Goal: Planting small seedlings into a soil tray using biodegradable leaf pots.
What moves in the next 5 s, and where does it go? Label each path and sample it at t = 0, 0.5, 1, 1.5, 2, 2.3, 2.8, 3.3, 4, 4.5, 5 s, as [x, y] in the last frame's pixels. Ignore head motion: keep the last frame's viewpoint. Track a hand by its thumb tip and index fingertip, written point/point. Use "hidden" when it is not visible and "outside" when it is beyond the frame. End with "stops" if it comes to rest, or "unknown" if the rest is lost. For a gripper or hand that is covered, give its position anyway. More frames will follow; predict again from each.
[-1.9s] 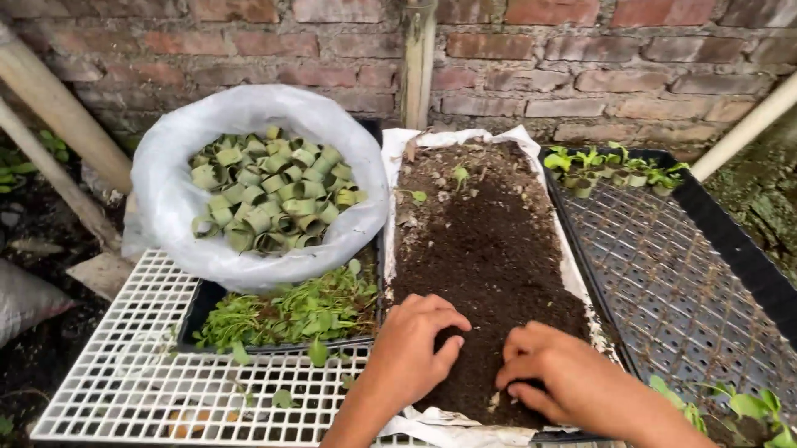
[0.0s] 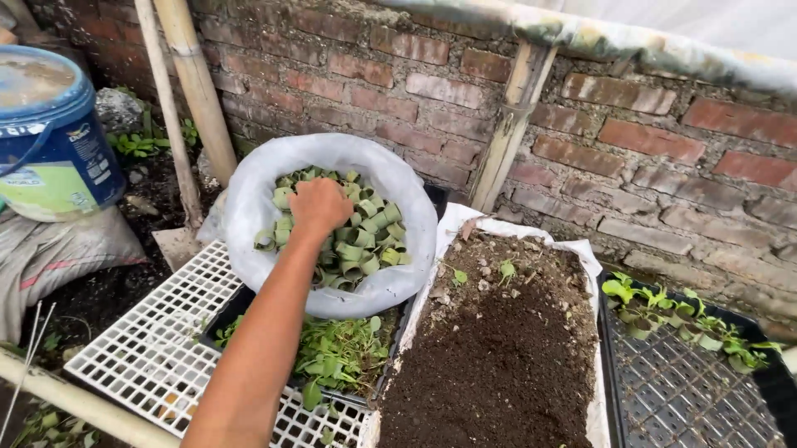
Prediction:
small rolled green leaf pot: hidden hidden [435, 250] [473, 433] stops
seedling with broad oval leaves: hidden hidden hidden hidden hidden hidden hidden hidden [440, 386] [492, 432] [480, 441]
left hand: [341, 205]/[343, 209] [342, 200]/[345, 186] [423, 240]/[430, 245] [470, 425]/[474, 413] [316, 299]/[326, 293] [333, 361]/[343, 355] [353, 357]/[359, 354] [386, 343]/[367, 340] [450, 395]/[450, 386] outside/[495, 423] outside

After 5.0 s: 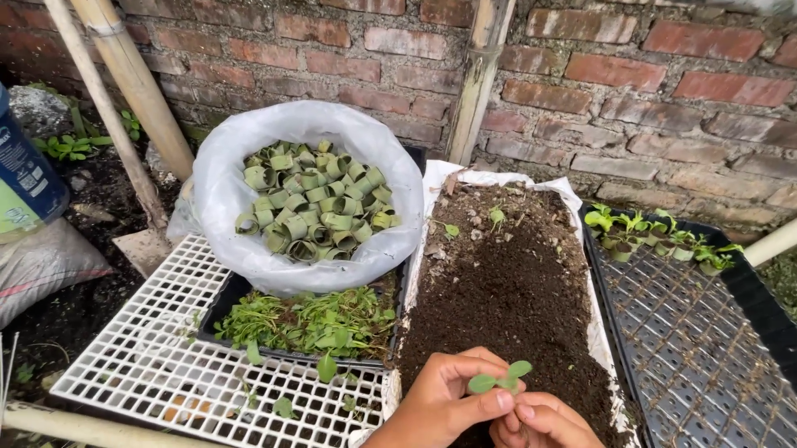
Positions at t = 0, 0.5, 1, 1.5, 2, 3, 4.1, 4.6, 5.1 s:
small rolled green leaf pot: [488, 377] [488, 377] [481, 405] [478, 394] [480, 387] stops
seedling with broad oval leaves: [501, 381] [429, 326] [445, 340] [474, 366] [475, 372] [474, 367] [468, 363] [468, 363] [477, 359]
left hand: [514, 397]/[521, 389] [439, 330]/[441, 319] [460, 345]/[458, 335] [484, 368]/[484, 362] [486, 376]/[484, 369] [485, 374]/[483, 360] [479, 369]/[480, 359] [480, 366]/[477, 354] [487, 366]/[487, 353]
right hand: [521, 410]/[514, 427] [521, 388]/[515, 368] [489, 421]/[474, 390] [484, 409]/[480, 351] [526, 415]/[519, 357] [503, 394]/[487, 356] [527, 400]/[517, 365] [522, 406]/[507, 393] [513, 386]/[496, 345]

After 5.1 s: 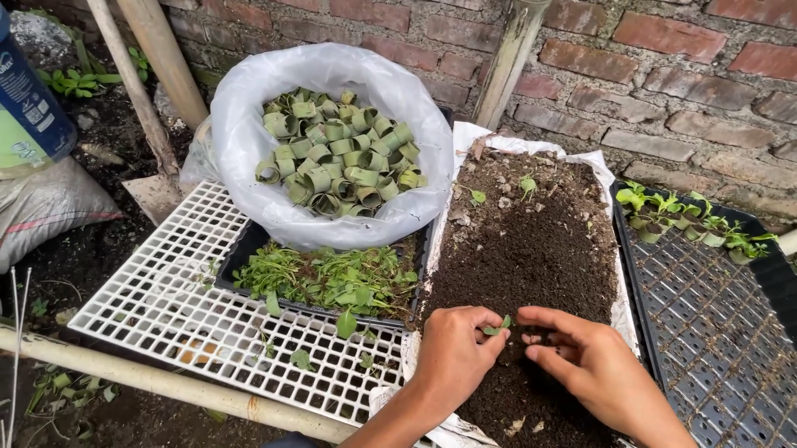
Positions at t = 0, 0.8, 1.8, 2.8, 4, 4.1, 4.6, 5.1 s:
small rolled green leaf pot: [501, 355] [501, 355] [501, 355] [501, 355] [501, 355] [501, 355] [501, 355] [523, 352]
right hand: [532, 357]/[517, 315] [527, 391]/[509, 341] [506, 376]/[520, 342] [556, 364]/[529, 318] [536, 388]/[508, 340] [546, 388]/[514, 343] [537, 388]/[503, 342] [513, 372]/[516, 320]

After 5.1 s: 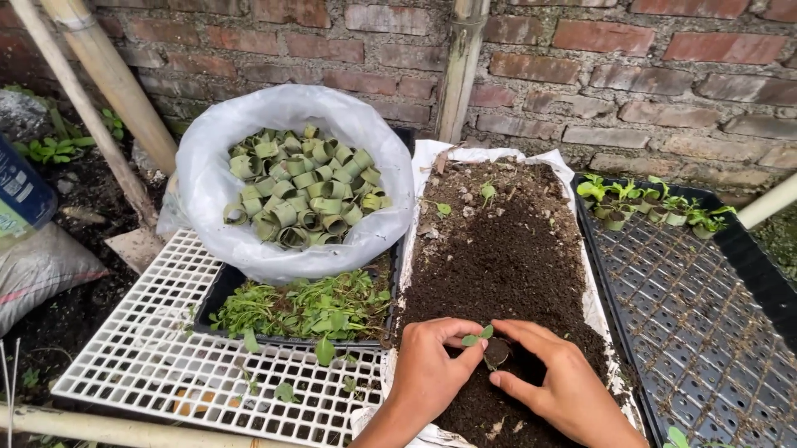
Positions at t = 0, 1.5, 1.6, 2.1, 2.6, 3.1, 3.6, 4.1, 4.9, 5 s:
small rolled green leaf pot: [497, 355] [509, 371] [510, 371] [509, 373] [509, 375] [508, 376] [510, 370] [720, 418] outside outside
seedling with broad oval leaves: [478, 337] [502, 358] [503, 359] [503, 364] [505, 368] [504, 367] [509, 351] [730, 390] outside outside
left hand: [483, 341]/[486, 328] [512, 372]/[497, 325] [511, 371]/[497, 327] [509, 363]/[495, 329] [505, 368]/[495, 322] [503, 366]/[494, 326] [496, 361]/[494, 324] [475, 347]/[478, 326] stops
right hand: [491, 376]/[489, 325] [513, 365]/[498, 356] [516, 364]/[501, 352] [512, 367]/[499, 353] [513, 371]/[498, 355] [507, 378]/[497, 355] [502, 386]/[506, 358] [710, 428]/[718, 399] outside outside

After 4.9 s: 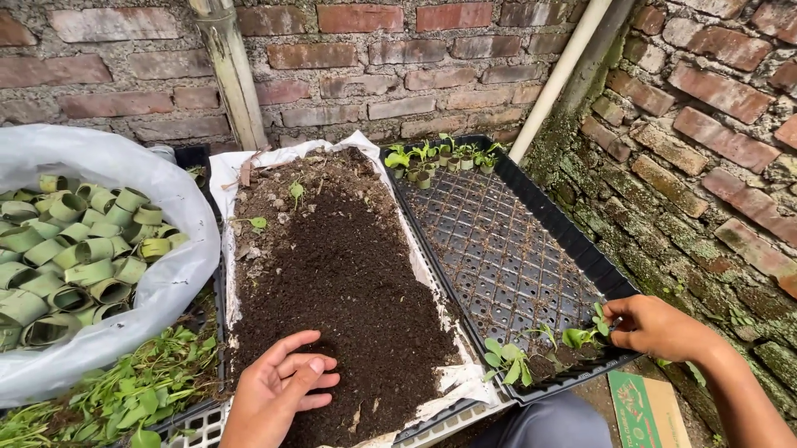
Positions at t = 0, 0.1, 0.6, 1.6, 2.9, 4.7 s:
left hand: [320, 360]/[320, 334] [322, 361]/[322, 336] [324, 359]/[322, 333] [332, 374]/[325, 336] [357, 335]/[353, 339] unknown
right hand: [611, 338]/[608, 338] [609, 335]/[600, 331] [606, 347]/[580, 321] [570, 311]/[559, 274] [222, 240]/[205, 221] [176, 359]/[167, 344]

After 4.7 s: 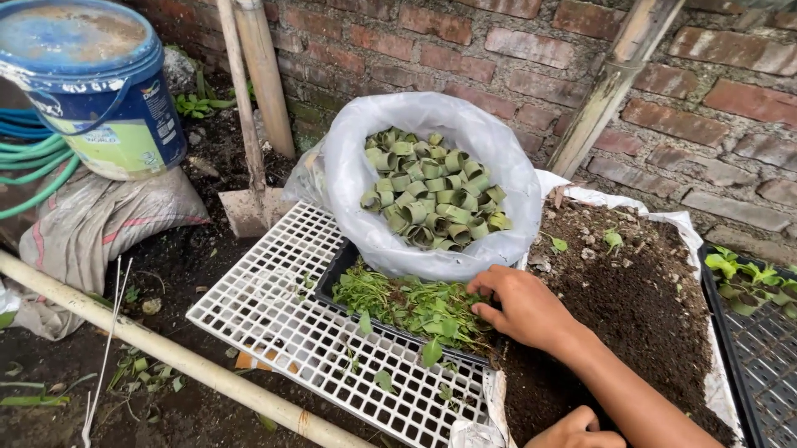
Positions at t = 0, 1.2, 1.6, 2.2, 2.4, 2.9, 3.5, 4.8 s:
small rolled green leaf pot: hidden hidden hidden hidden hidden [622, 424] [629, 411] [635, 439]
thin seedling with small leaves: hidden hidden [405, 266] [406, 270] [410, 258] [489, 280] [549, 310] [569, 370]
right hand: [472, 309]/[469, 293] [401, 290]/[404, 291] [421, 274]/[418, 269] [431, 275]/[422, 269] [439, 258]/[430, 253] [526, 304]/[523, 296] [606, 424]/[602, 388] [616, 445]/[611, 439]

